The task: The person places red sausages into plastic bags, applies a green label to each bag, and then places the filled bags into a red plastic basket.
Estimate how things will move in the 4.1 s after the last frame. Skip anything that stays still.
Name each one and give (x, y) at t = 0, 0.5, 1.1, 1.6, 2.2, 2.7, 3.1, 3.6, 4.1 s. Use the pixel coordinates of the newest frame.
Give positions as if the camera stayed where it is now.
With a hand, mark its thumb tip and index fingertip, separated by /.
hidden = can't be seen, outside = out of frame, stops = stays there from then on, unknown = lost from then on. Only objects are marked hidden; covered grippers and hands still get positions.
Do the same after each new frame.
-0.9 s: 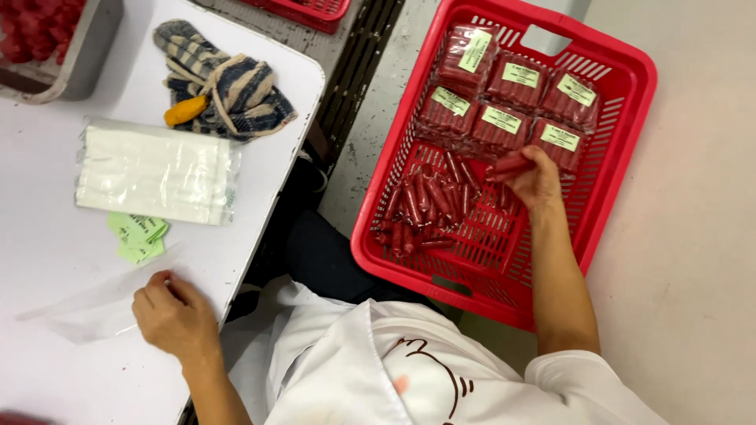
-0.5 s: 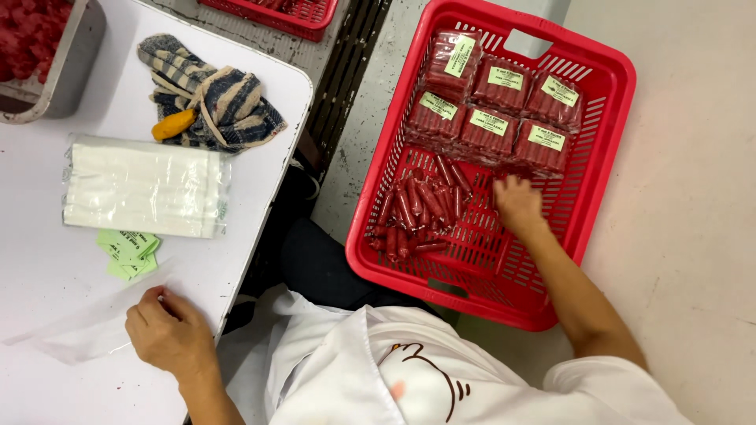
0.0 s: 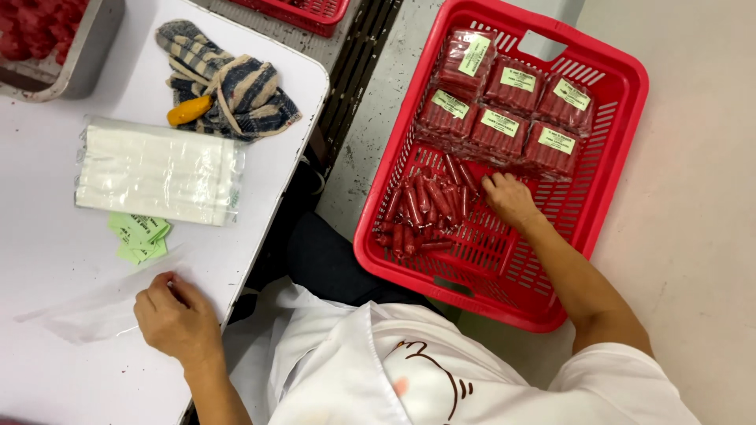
clear plastic bag: (100, 307) (96, 310) (90, 313) (54, 337) (5, 370) (95, 347) (21, 396) (18, 404) (39, 390)
bunch of red sausages: (496, 189) (485, 187) (474, 184) (385, 200) (155, 320) (158, 314) (139, 344) (134, 370) (78, 416)
left hand: (165, 286)/(166, 276) (160, 284)/(163, 279) (155, 286)/(156, 281) (87, 330)/(81, 331) (37, 363)/(38, 358) (137, 320)/(145, 305) (94, 360)/(91, 351) (76, 375)/(83, 363) (73, 376)/(83, 364)
right hand: (487, 194)/(484, 177) (482, 187)/(488, 178) (471, 165)/(475, 171) (385, 202)/(390, 185) (138, 297)/(132, 288) (174, 307)/(154, 283) (145, 353)/(130, 321) (154, 372)/(134, 345) (118, 407)/(80, 415)

